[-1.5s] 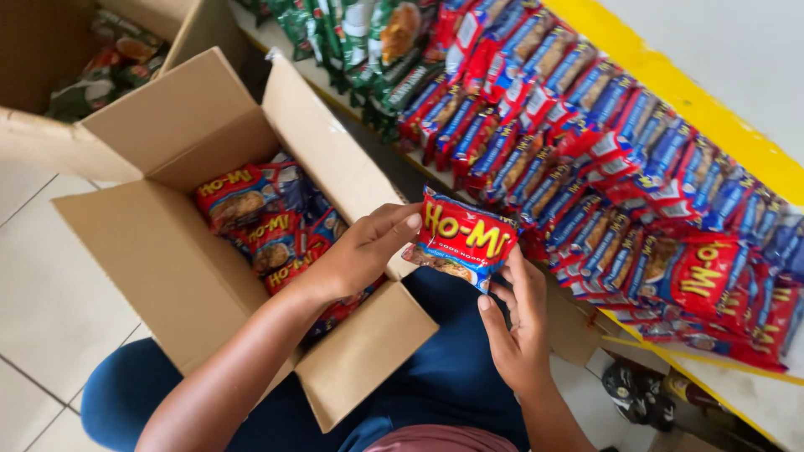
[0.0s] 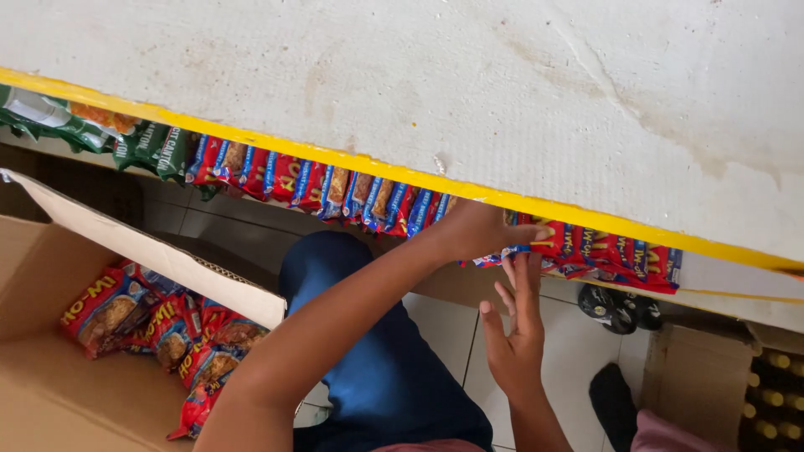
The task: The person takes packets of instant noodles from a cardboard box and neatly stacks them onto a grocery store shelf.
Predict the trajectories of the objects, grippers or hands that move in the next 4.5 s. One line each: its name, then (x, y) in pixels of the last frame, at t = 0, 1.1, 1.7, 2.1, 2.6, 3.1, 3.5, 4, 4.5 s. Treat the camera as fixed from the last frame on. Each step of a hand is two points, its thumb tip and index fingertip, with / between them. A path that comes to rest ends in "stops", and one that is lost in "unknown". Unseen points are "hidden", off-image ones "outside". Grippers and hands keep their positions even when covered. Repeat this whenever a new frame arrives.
red and blue Ho-Mi noodle packet: (525, 239) (541, 233) (580, 204) stops
red and blue Ho-Mi noodle packet: (103, 308) (103, 308) (103, 308) (103, 308) (93, 286) (142, 263) (150, 257) (128, 259) (37, 294)
left hand: (545, 237)/(538, 200) (550, 249)/(555, 187) (537, 248)/(533, 185) (243, 239)/(239, 206) (92, 248)/(109, 247) (132, 246)/(155, 256) (145, 236)/(167, 250) (109, 244)/(134, 256) (62, 267)/(98, 245)
right hand: (485, 303)/(523, 255) (496, 314)/(539, 268) (492, 337)/(531, 287) (286, 335)/(278, 283) (155, 265)/(137, 249) (190, 241)/(183, 224) (185, 236)/(186, 223) (170, 241)/(170, 231) (160, 318)/(145, 269)

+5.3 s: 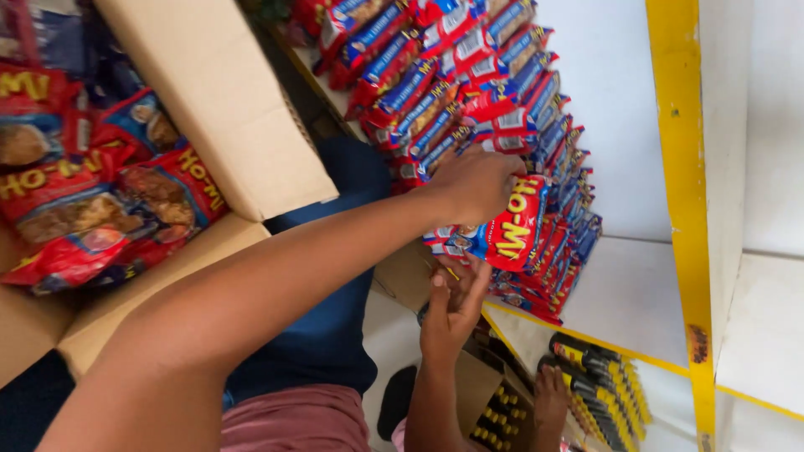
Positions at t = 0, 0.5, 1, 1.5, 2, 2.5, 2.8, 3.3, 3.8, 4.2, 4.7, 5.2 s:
red and blue Ho-Mi noodle packet: (502, 223) (523, 240) (517, 242) (517, 247) (516, 234) (523, 220) stops
red and blue Ho-Mi noodle packet: (25, 116) (25, 116) (25, 116) (25, 116) (25, 116) (25, 116) (25, 116) (42, 82) (95, 83) (103, 90) (109, 93) (112, 98)
left hand: (509, 186)/(520, 174) (537, 207)/(542, 201) (534, 230)/(539, 207) (527, 230)/(537, 210) (531, 217)/(527, 205) (461, 159)/(462, 148) (167, 61)/(176, 56) outside (2, 43)/(20, 65) (23, 51)/(58, 82) (5, 54)/(49, 85) outside/(68, 94)
right hand: (438, 276)/(482, 251) (460, 276)/(502, 260) (458, 270)/(490, 253) (456, 270)/(497, 253) (473, 278)/(502, 260) (444, 279)/(471, 240) (261, 225)/(261, 156) (83, 71)/(73, 51) (109, 88)/(107, 80) (110, 96)/(111, 82) (130, 93)/(125, 70) (150, 108)/(135, 69)

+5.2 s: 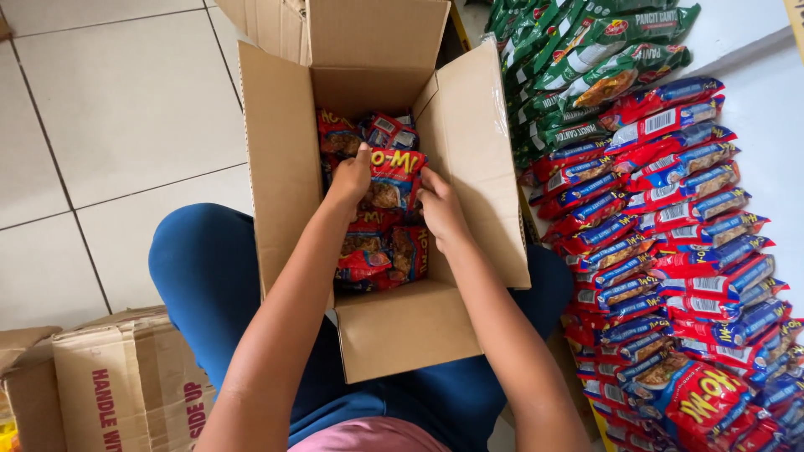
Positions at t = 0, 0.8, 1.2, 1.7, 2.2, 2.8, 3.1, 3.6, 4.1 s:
red and blue Ho-Mi noodle packet: (392, 178) (499, 222) (600, 293) (682, 383) (672, 397) (663, 396) (661, 396) (668, 392) (676, 337)
left hand: (364, 145)/(373, 170) (475, 180)/(473, 199) (628, 257)/(589, 271) (722, 359)/(706, 352) (705, 390)/(699, 372) (691, 392)/(683, 368) (689, 390)/(687, 367) (696, 386)/(698, 361) (672, 335)/(666, 314)
right hand: (418, 190)/(418, 167) (552, 282)/(559, 236) (617, 365)/(642, 332) (644, 430)/(704, 429) (623, 420)/(685, 427) (605, 412)/(666, 416) (607, 411)/(668, 416) (620, 429)/(680, 426) (618, 433)/(675, 416)

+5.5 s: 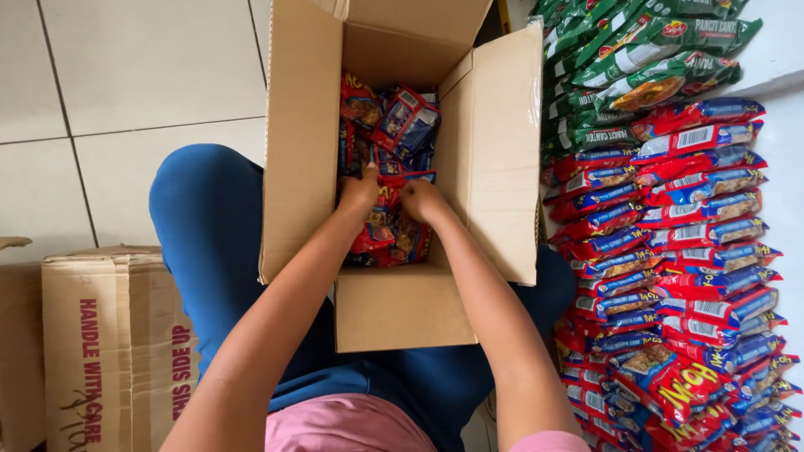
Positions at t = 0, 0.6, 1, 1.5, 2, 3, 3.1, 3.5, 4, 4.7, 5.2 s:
red and blue Ho-Mi noodle packet: (386, 201) (386, 195) (386, 194) (386, 177) (420, 172) (663, 317) (673, 339) (666, 388) (641, 396) (632, 394) (626, 401)
left hand: (373, 162)/(364, 175) (366, 160)/(355, 172) (367, 163)/(363, 176) (360, 157)/(378, 167) (383, 155)/(399, 163) (661, 280)/(666, 269) (677, 300)/(682, 289) (693, 357)/(699, 352) (666, 370)/(674, 365) (659, 395)/(670, 370) (653, 395)/(666, 372)
right hand: (402, 192)/(403, 192) (404, 195)/(401, 194) (399, 197)/(398, 199) (412, 193)/(413, 180) (446, 206)/(451, 179) (605, 368)/(664, 357) (611, 383)/(676, 380) (603, 407)/(660, 408) (581, 399)/(635, 402) (563, 392)/(615, 395) (564, 384)/(609, 386)

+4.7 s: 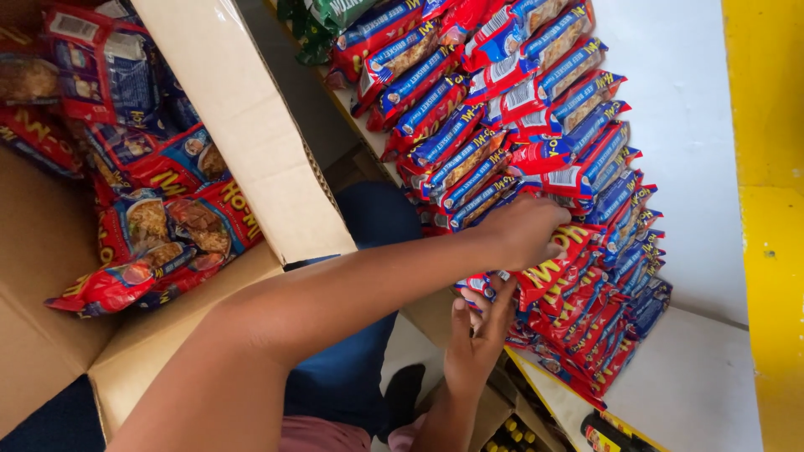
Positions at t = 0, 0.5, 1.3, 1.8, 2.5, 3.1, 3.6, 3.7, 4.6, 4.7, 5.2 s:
red and blue Ho-Mi noodle packet: (543, 257) (542, 263) (549, 228) (562, 216) stops
red and blue Ho-Mi noodle packet: (214, 221) (214, 221) (214, 221) (214, 221) (214, 221) (182, 206) (150, 210) (132, 197) (160, 172) (156, 173) (99, 203)
left hand: (560, 256)/(569, 222) (557, 256)/(567, 224) (529, 230)/(532, 215) (404, 184)/(412, 165) (129, 116)/(137, 108) (139, 133)/(159, 140) (88, 121)/(135, 145) (106, 122)/(148, 145) (147, 149)/(160, 151) (142, 147)/(154, 151) (67, 149)/(74, 124)
right hand: (460, 301)/(514, 278) (458, 294)/(509, 269) (460, 301)/(505, 269) (417, 330)/(433, 283) (189, 167)/(153, 146) (180, 166)/(185, 165) (131, 170)/(130, 161) (141, 151)/(113, 140) (225, 181)/(222, 163) (228, 193)/(224, 155) (236, 211)/(218, 149)

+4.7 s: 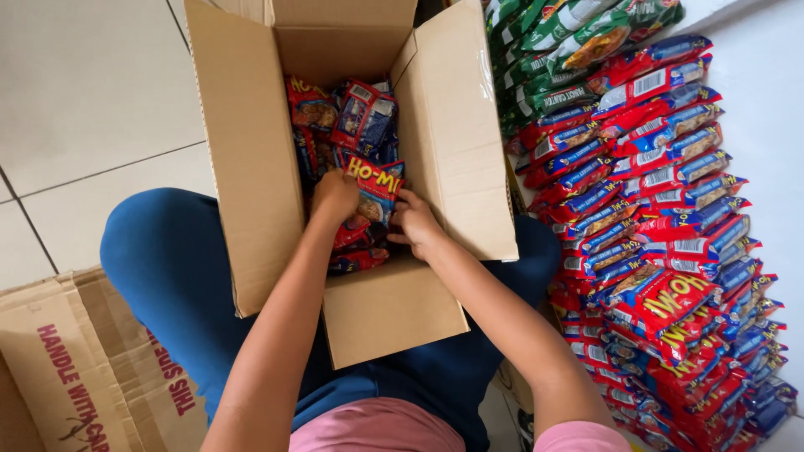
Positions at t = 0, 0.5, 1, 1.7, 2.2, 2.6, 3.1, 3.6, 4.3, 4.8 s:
red and blue Ho-Mi noodle packet: (371, 188) (416, 185) (603, 232) (671, 282) (642, 286) (639, 290) (641, 292) (661, 288) stops
red and blue Ho-Mi noodle packet: (353, 234) (353, 234) (353, 234) (353, 234) (353, 234) (353, 234) (353, 234) (353, 234) (358, 233) (337, 222)
left hand: (349, 172)/(348, 177) (371, 157)/(370, 144) (537, 181)/(539, 155) (665, 252)/(678, 245) (649, 283)/(657, 267) (650, 289)/(656, 278) (649, 285)/(657, 275) (637, 248)/(640, 237) (365, 201)/(362, 202) (343, 252)/(346, 247)
right hand: (394, 217)/(395, 190) (438, 223)/(444, 179) (549, 281)/(588, 239) (592, 324)/(661, 319) (568, 318)/(636, 317) (562, 313)/(629, 311) (562, 311)/(627, 309) (580, 330)/(633, 320) (388, 216)/(375, 206) (342, 221)/(347, 229)

